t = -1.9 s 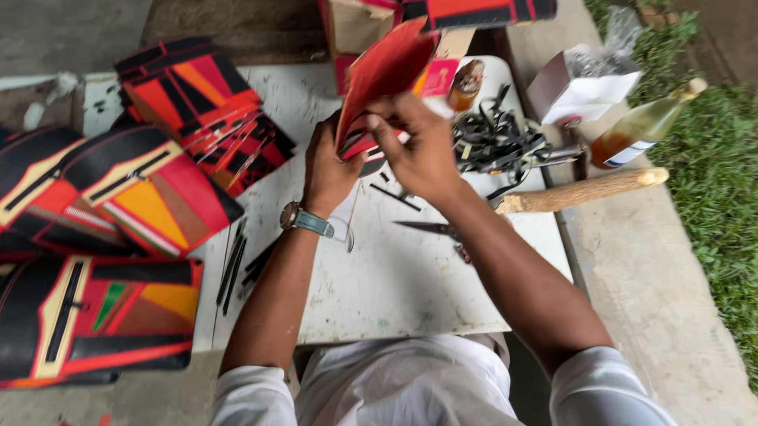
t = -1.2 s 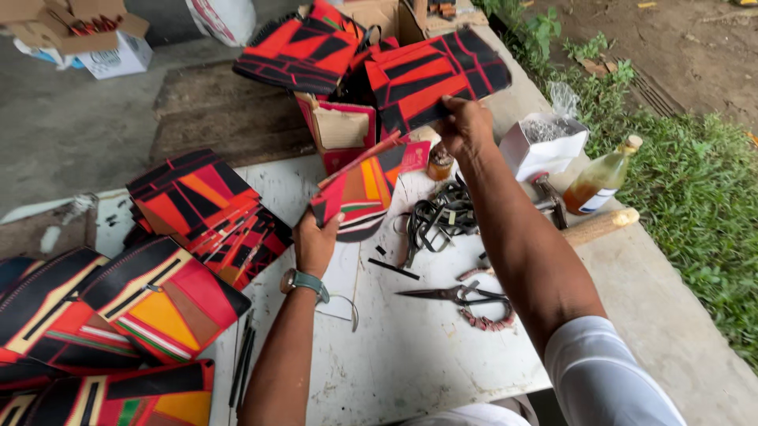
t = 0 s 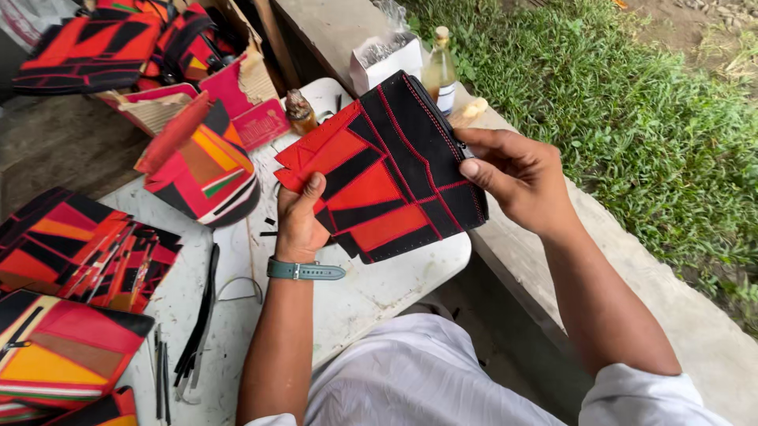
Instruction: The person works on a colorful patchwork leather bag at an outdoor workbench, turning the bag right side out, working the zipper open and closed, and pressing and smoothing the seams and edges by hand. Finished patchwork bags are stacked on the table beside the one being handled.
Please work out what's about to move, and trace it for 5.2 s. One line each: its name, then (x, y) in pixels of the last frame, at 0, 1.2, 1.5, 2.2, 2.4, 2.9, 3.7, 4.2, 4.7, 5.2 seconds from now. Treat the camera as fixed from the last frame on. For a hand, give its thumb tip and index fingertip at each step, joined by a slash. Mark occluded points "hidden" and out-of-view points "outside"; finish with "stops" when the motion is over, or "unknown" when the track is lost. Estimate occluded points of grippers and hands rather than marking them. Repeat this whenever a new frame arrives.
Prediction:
red and black patchwork bag: (385, 169) (473, 265) (491, 271) (482, 269) (483, 271) (481, 270) (503, 181) (501, 198) (489, 215) (491, 221)
left hand: (318, 178)/(320, 150) (435, 207)/(427, 162) (455, 224)/(456, 213) (475, 238)/(475, 238) (473, 236)/(463, 235) (472, 228)/(461, 232) (472, 204)/(469, 199) (494, 244)/(494, 231) (493, 209)/(458, 157) (493, 212)/(483, 170)
right hand: (465, 174)/(462, 140) (501, 204)/(497, 197) (472, 204)/(471, 204) (499, 234)/(489, 233) (501, 246)/(491, 237) (494, 249)/(495, 230) (580, 216)/(658, 170) (502, 220)/(521, 173) (483, 228)/(493, 189) (503, 202)/(494, 204)

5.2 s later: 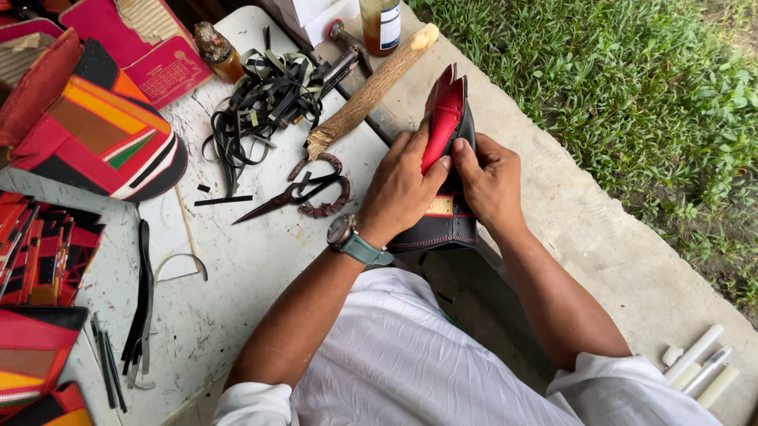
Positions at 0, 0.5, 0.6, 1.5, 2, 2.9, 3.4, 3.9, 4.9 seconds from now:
red and black patchwork bag: (443, 166) (428, 172) (431, 175) (421, 199) (419, 208) (440, 171) (484, 195) (466, 223) (453, 240)
left hand: (446, 155)/(434, 107) (429, 138)/(425, 126) (431, 139)/(427, 126) (424, 148)/(417, 113) (431, 146)/(423, 113) (361, 152)/(362, 84) (364, 229)/(411, 142) (373, 151)/(392, 158) (388, 151)/(391, 143)
right hand: (458, 142)/(449, 145) (470, 128)/(451, 120) (463, 125)/(451, 116) (448, 137)/(447, 120) (443, 128)/(451, 132) (438, 169)/(413, 155) (428, 163)/(399, 145) (442, 188)/(415, 170) (450, 231)/(422, 207)

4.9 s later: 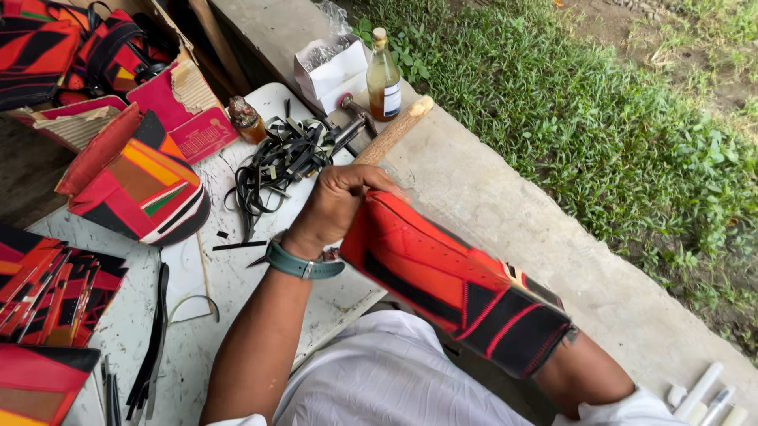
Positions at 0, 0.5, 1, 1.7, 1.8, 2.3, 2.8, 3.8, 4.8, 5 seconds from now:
red and black patchwork bag: (452, 282) (449, 251) (462, 233) (437, 247) (423, 231) (428, 229) (441, 231) (442, 229) (447, 232) (449, 234)
left hand: (393, 202)/(395, 196) (351, 190)/(364, 190) (395, 196)/(407, 163) (429, 189)/(437, 172) (426, 184)/(431, 167) (434, 196)/(433, 202) (445, 191)/(439, 192) (453, 193)/(439, 190) (447, 203)/(438, 187) (447, 215)/(436, 191)
right hand: (450, 274)/(424, 253) (440, 231)/(419, 206) (452, 235)/(435, 206) (459, 219)/(450, 198) (453, 208)/(454, 198) (463, 197)/(463, 199) (468, 198)/(467, 196) (469, 197)/(471, 194) (467, 191)/(472, 188) (470, 191)/(471, 187)

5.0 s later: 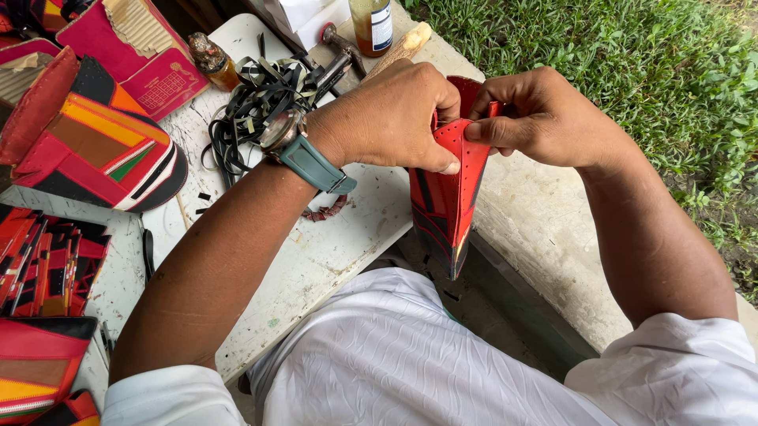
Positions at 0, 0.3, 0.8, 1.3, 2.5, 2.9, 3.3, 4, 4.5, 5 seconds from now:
red and black patchwork bag: (448, 186) (446, 186) (433, 152) (434, 96) (420, 137) (414, 142) (412, 148) (412, 152) (412, 158) (404, 216)
left hand: (445, 165)/(433, 137) (444, 163)/(426, 137) (413, 114)/(404, 102) (428, 165)/(430, 152) (433, 157)/(387, 101) (422, 157)/(399, 108) (412, 164)/(401, 121) (408, 129)/(404, 127) (407, 138)/(393, 143) (394, 136)/(366, 132)
right hand: (472, 134)/(473, 130) (470, 133)/(470, 131) (479, 115)/(494, 97) (446, 145)/(461, 109) (446, 148)/(438, 132) (450, 131)/(445, 126) (425, 139)/(448, 85) (414, 125)/(420, 91) (411, 118)/(415, 125) (424, 158)/(412, 162)

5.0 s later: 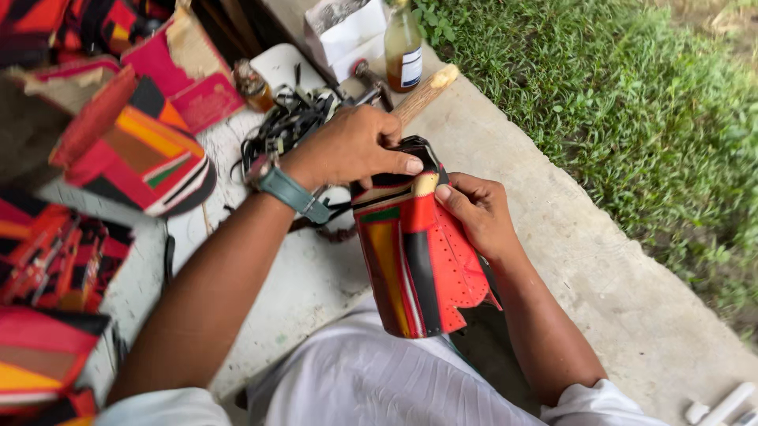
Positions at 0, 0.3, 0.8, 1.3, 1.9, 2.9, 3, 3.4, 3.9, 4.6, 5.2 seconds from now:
red and black patchwork bag: (420, 246) (378, 283) (354, 250) (374, 256) (366, 271) (369, 236) (369, 240) (364, 268) (375, 261) (334, 237) (345, 198)
left hand: (418, 169)/(391, 163) (409, 217)/(407, 209) (386, 208)/(359, 192) (370, 193)/(344, 197) (356, 213)/(334, 217) (354, 199)/(357, 196) (355, 194)/(363, 189) (366, 200)/(371, 191) (355, 190)/(365, 192) (252, 259)/(268, 245) (269, 282)/(252, 265)
right hand: (443, 192)/(432, 195) (426, 249)/(428, 141) (397, 209)/(395, 184) (385, 188)/(403, 193) (387, 208)/(386, 208) (372, 196)/(356, 172) (394, 211)/(362, 160) (374, 218)/(366, 185) (370, 194)/(383, 185) (390, 232)/(386, 215) (403, 207)/(402, 189)

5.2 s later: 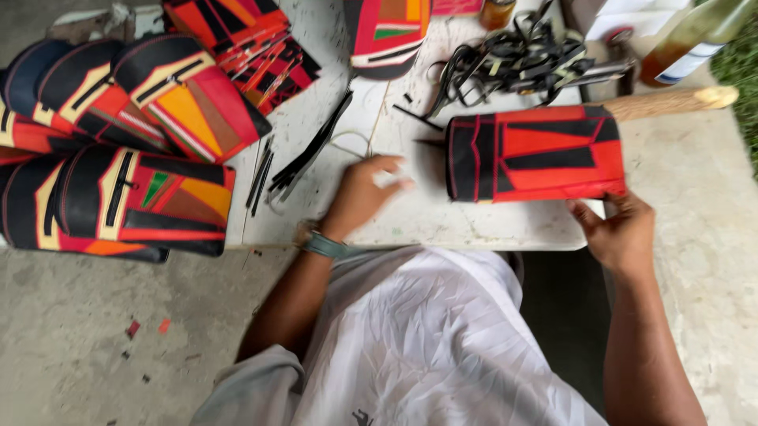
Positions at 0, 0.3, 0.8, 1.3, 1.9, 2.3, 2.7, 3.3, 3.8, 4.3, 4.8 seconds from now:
red and black patchwork bag: (533, 154) (531, 162) (531, 162) (531, 162) (531, 162) (531, 162) (531, 162) (539, 179) (597, 205) outside (726, 197)
thin curved leather strip: (352, 134) (352, 134) (352, 134) (352, 134) (356, 134) (435, 224) (482, 233) (600, 233) (693, 287) (745, 312) (624, 278)
left hand: (408, 184)/(403, 161) (320, 143)/(316, 138) (356, 169)/(346, 171) (240, 167)/(237, 166) (379, 165)/(368, 165) (413, 235)/(410, 230) (436, 193)/(439, 184) (471, 228)/(467, 228) (534, 209)/(551, 211) (738, 268)/outside (650, 233)/outside
right hand: (569, 199)/(581, 182) (573, 228)/(623, 175) (631, 210)/(656, 195) (594, 191)/(588, 185) (525, 214)/(520, 210) (457, 244)/(456, 213) (503, 238)/(499, 233) (615, 204)/(623, 190) (713, 249)/(733, 241) outside (663, 265)/(661, 244)

